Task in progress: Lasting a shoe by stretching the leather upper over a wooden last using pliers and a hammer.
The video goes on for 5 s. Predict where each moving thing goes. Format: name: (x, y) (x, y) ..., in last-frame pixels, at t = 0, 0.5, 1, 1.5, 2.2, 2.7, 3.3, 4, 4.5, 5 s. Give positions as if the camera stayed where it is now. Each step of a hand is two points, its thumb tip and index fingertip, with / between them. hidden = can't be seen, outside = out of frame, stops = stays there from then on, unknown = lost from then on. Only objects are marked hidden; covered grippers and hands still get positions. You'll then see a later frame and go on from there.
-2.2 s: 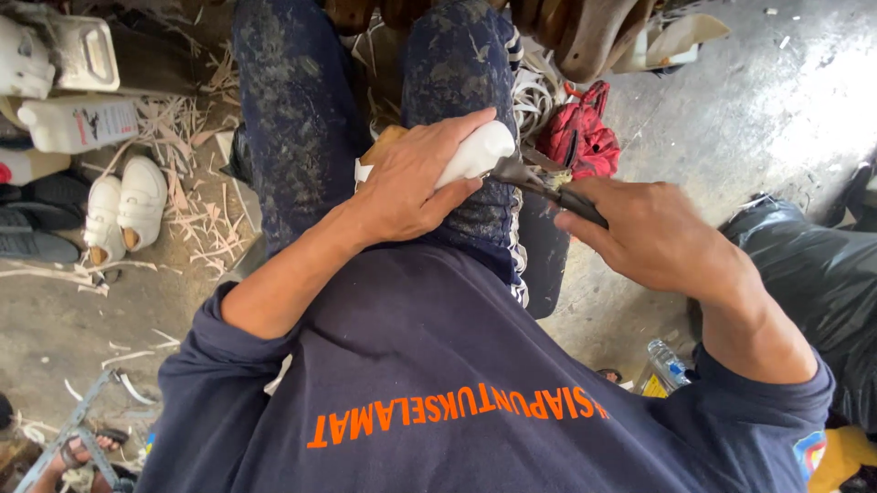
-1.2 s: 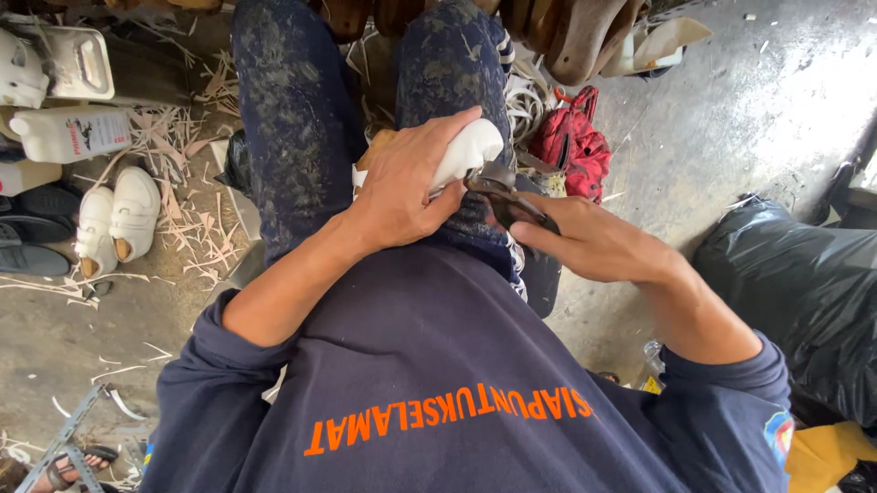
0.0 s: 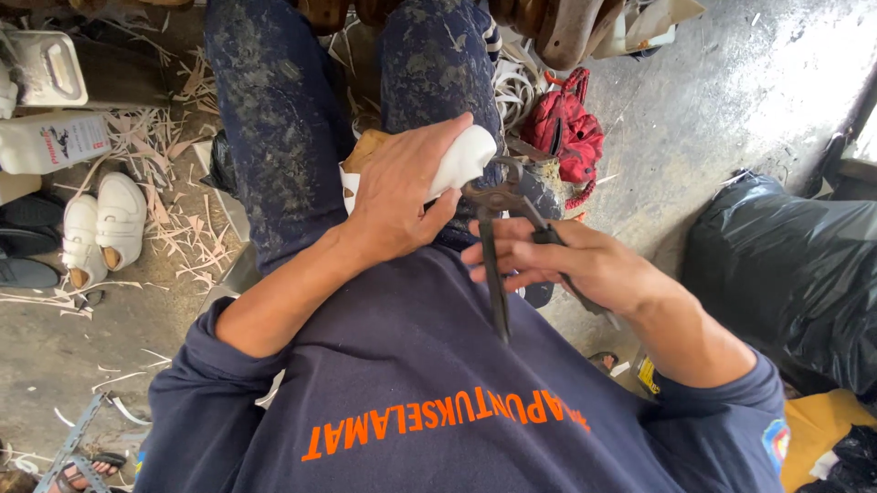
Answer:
white leather shoe on wooden last: (449, 164) (438, 166) (433, 165) (421, 149) (424, 167) (411, 156) (417, 133) (428, 144) (412, 134) (413, 123)
black-handled lasting pliers: (510, 226) (502, 221) (503, 223) (478, 199) (476, 221) (472, 211) (479, 164) (478, 193) (474, 168) (464, 163)
left hand: (460, 189)/(470, 120) (460, 190)/(469, 126) (458, 189)/(482, 150) (439, 167)/(441, 103) (438, 208)/(442, 129) (425, 164)/(431, 118) (417, 145)/(431, 98) (438, 154)/(451, 118) (419, 131)/(438, 100) (414, 124)/(434, 95)
right hand: (512, 250)/(478, 231) (493, 244)/(496, 261) (492, 242)/(494, 254) (475, 226)/(467, 213) (475, 241)/(478, 228) (472, 231)/(472, 208) (501, 188)/(488, 164) (491, 217)/(499, 192) (487, 185)/(471, 167) (476, 185)/(471, 163)

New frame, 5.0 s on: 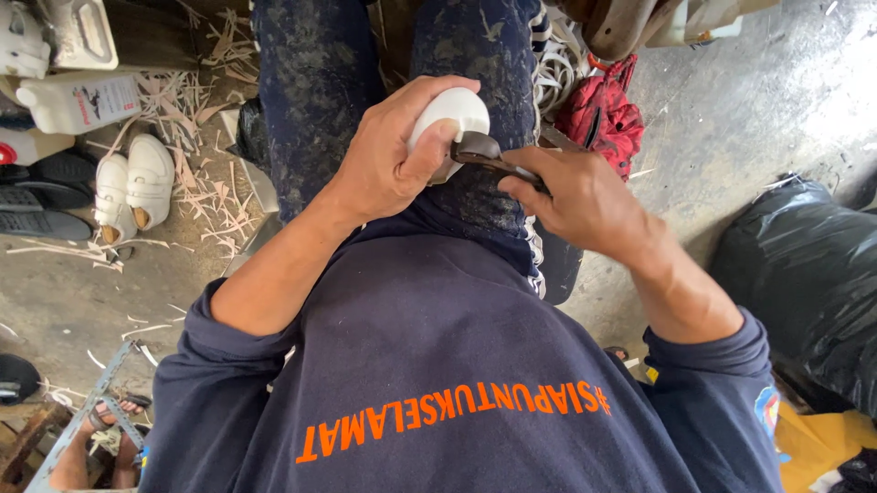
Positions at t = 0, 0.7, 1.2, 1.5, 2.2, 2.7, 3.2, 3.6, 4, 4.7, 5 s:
white leather shoe on wooden last: (447, 120) (447, 152) (447, 145) (446, 147) (449, 148) (447, 144) (417, 95) (405, 101) (395, 79) (386, 93) (419, 144)
black-handled lasting pliers: (496, 160) (487, 198) (483, 246) stops
cobbler's hammer: hidden hidden hidden outside (604, 113) (603, 114) (644, 77) (534, 79) (530, 115) (560, 66) (610, 102)
left hand: (448, 123)/(471, 90) (466, 160)/(484, 126) (470, 157)/(458, 77) (480, 156)/(451, 71) (484, 153)/(450, 65) (486, 152)/(451, 61) (439, 97)/(389, 4) (410, 54)/outside (407, 57)/outside (407, 58)/outside (464, 106)/(471, 67)
right hand: (507, 184)/(503, 160) (479, 221)/(474, 227) unknown

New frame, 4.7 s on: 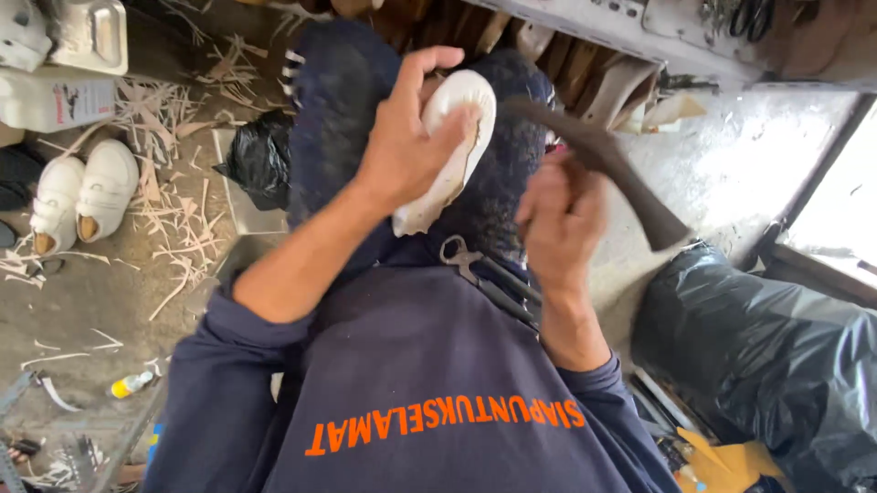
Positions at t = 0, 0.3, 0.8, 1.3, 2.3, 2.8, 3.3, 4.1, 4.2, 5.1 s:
white leather shoe on wooden last: (452, 151) (461, 194) (462, 184) (456, 188) (452, 191) (454, 189) (486, 184) (463, 258) (461, 260) (448, 247)
cobbler's hammer: (596, 151) (647, 190) (610, 246) (644, 254) (642, 215) (604, 236) (652, 231) (676, 383) (627, 361) (609, 330)
left hand: (480, 127)/(464, 75) (507, 168)/(511, 138) (517, 192)/(494, 128) (504, 199)/(491, 135) (505, 200)/(491, 136) (510, 200)/(495, 137) (530, 207)/(492, 126) (498, 287)/(494, 244) (496, 288)/(493, 246) (470, 277)/(469, 232)
right hand: (550, 175)/(534, 184) (588, 193)/(571, 214) (603, 230)/(567, 249) (593, 251)/(583, 267) (588, 222)/(603, 195) (525, 235)/(538, 221) (586, 208)/(582, 204) (609, 336)/(607, 333) (579, 326)/(589, 309) (543, 293)/(549, 280)

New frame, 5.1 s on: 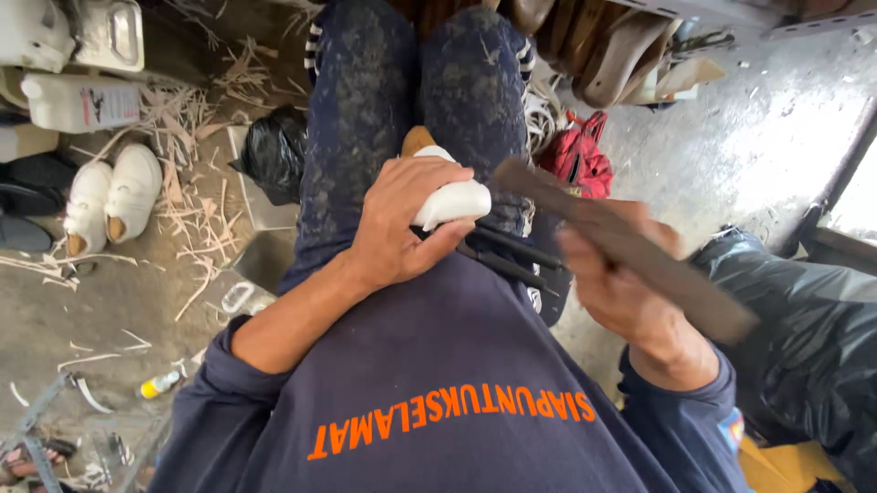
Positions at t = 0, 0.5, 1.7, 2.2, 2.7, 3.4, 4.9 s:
white leather shoe on wooden last: (445, 192) (405, 201) (422, 188) (418, 179) (449, 150) (465, 148) (454, 91)
black-handled lasting pliers: (500, 255) (500, 255) (500, 255) (500, 255) (500, 255) (496, 251) (510, 158)
cobbler's hammer: (610, 236) (537, 231) (565, 256) (611, 105) (638, 60) outside outside
left hand: (469, 222)/(466, 176) (425, 245)/(415, 195) (449, 229)/(442, 185) (443, 226)/(432, 171) (484, 225)/(486, 171) (496, 200)/(490, 133) (445, 96)/(472, 48)
right hand: (550, 239)/(556, 227) (521, 231)/(525, 226) (539, 249)/(552, 232) (583, 101)/(580, 98) unknown

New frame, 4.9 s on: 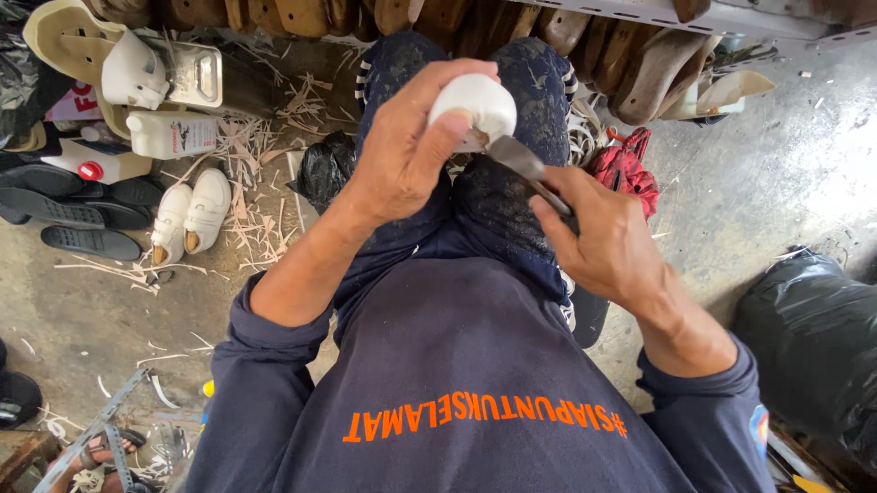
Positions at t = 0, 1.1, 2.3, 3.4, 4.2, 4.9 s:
white leather shoe on wooden last: (470, 112) (475, 119) (469, 113) (433, 88) (466, 118) (477, 143)
black-handled lasting pliers: (528, 171) (510, 180) (522, 170) (539, 206) (533, 177) (544, 219)
left hand: (459, 117)/(488, 74) (472, 129)/(495, 90) (464, 122)/(489, 82) (406, 84)/(442, 50) (462, 127)/(486, 86) (494, 174)/(515, 130)
right hand: (537, 207)/(538, 184) (514, 201)/(519, 181) (532, 207)/(529, 178) (551, 233)/(551, 211) (537, 200)/(538, 172) (531, 227)/(537, 231)

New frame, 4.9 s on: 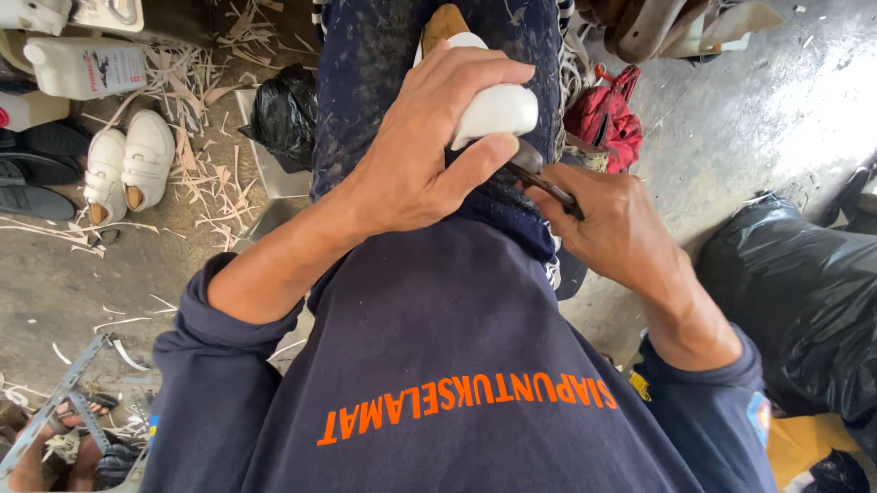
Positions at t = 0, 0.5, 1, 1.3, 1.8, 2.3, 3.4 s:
white leather shoe on wooden last: (480, 93) (475, 86) (485, 80) (491, 82) (483, 76) (414, 103) (381, 70)
black-handled lasting pliers: (541, 179) (520, 233) stops
cobbler's hammer: hidden hidden outside (720, 129) (672, 115) (496, 79) (501, 35)
left hand: (501, 134)/(525, 76) (508, 123)/(501, 40) (510, 117)/outside (520, 111)/outside (514, 103)/outside (389, 80)/(340, 26) (382, 53)/outside
right hand: (531, 192)/(536, 194) (583, 113)/(589, 64) outside (640, 153)/(655, 115) (625, 130)/(631, 85) (493, 118)/(492, 92) (513, 90)/(507, 92)

